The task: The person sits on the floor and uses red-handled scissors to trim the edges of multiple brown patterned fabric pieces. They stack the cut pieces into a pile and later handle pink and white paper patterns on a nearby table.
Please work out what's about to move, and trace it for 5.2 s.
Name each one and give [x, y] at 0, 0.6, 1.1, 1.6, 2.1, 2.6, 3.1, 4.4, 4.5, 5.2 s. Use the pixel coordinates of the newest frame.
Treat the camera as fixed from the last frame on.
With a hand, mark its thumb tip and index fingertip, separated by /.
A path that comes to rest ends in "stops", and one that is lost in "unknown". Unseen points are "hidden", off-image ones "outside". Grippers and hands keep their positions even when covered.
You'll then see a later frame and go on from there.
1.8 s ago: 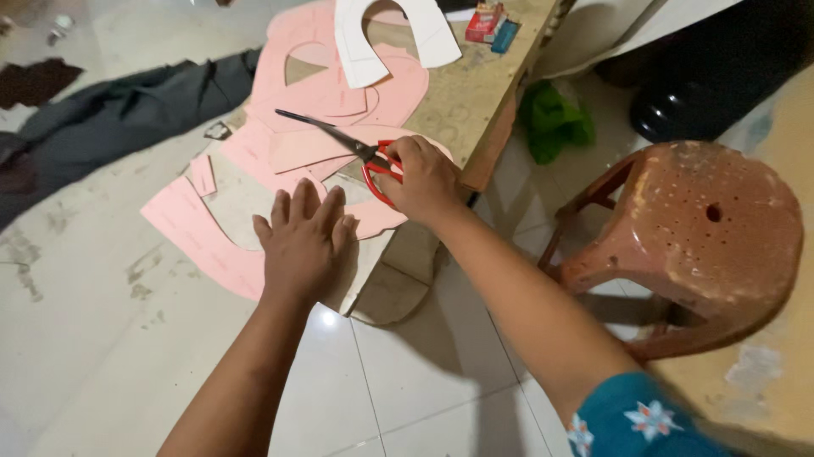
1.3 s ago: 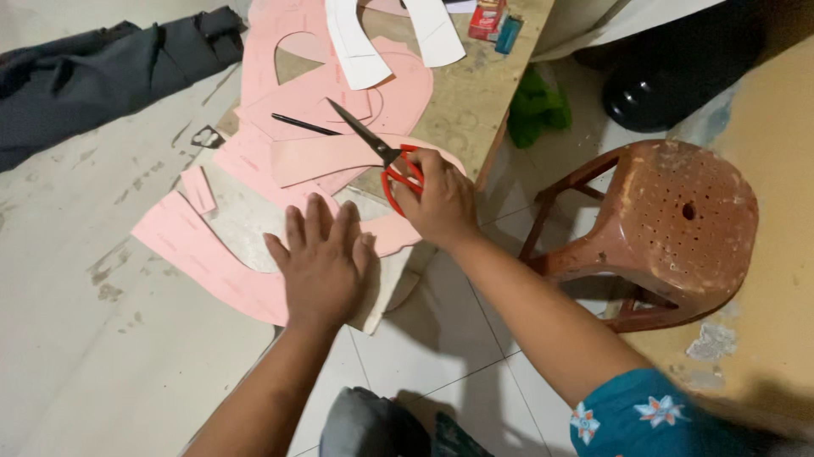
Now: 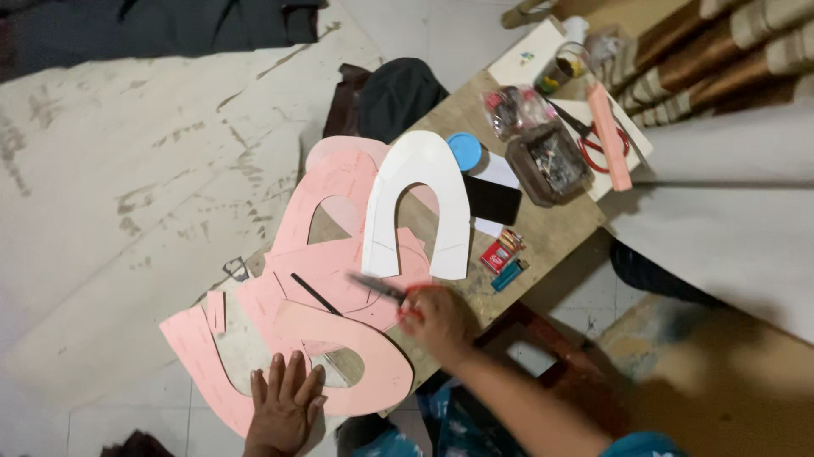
red-handled scissors: [397, 296] [418, 235] [415, 232] [412, 246] [402, 244] [398, 239] [390, 233] [403, 251] [408, 239] [376, 241]
plain peach U-shaped cutout: [385, 371] [385, 371] [385, 371] [385, 371] [385, 371] [385, 371] [385, 371] [369, 355] [355, 369] [334, 414]
left hand: [322, 396]/[319, 362] [423, 363]/[426, 339] [479, 367]/[477, 358] [475, 317]/[468, 315] [467, 330]/[461, 326] [484, 337]/[479, 325] [353, 368]/[311, 383] [311, 384]/[303, 382] [302, 397]/[295, 396] [290, 452]/[281, 449]
right hand: [404, 315]/[412, 299] [428, 252]/[430, 228] [428, 252]/[428, 225] [433, 268]/[426, 246] [420, 264]/[413, 243] [409, 252]/[408, 237] [401, 242]/[404, 228] [419, 260]/[419, 240] [422, 251]/[421, 231] [393, 248]/[390, 232]

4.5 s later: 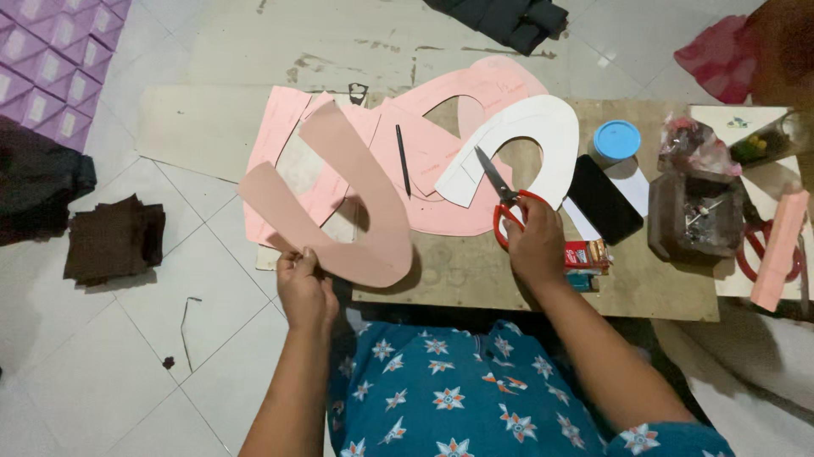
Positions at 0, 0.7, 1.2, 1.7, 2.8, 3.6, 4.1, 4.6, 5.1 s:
red-handled scissors: [507, 197] [474, 180] [552, 184] [546, 191] stops
plain peach U-shaped cutout: [371, 258] [325, 274] [362, 273] [372, 270] [417, 255] [416, 258] [434, 288] [436, 284] hidden
white U-shaped paper pattern: [539, 119] [539, 119] [539, 119] [539, 119] [513, 117] [606, 29] [441, 249] [430, 254] [434, 262]
black pen: [403, 160] [403, 160] [403, 160] [403, 160] [529, 99] [510, 178] [496, 239] [499, 220] [504, 224]
left hand: [308, 251]/[303, 247] [261, 279]/[257, 273] [295, 265]/[294, 257] [309, 263]/[307, 258] [374, 226]/[357, 206] [370, 227]/[354, 206] [384, 228]/[364, 216] [388, 233]/[381, 212] [399, 245]/[382, 213]
right hand: [506, 224]/[521, 204] [483, 203]/[492, 187] [548, 207]/[570, 196] [401, 184]/[417, 162] [520, 143]/[535, 96] [626, 20]/[641, 11] [474, 258]/[478, 251] [478, 231]/[480, 232] [484, 243]/[485, 239]

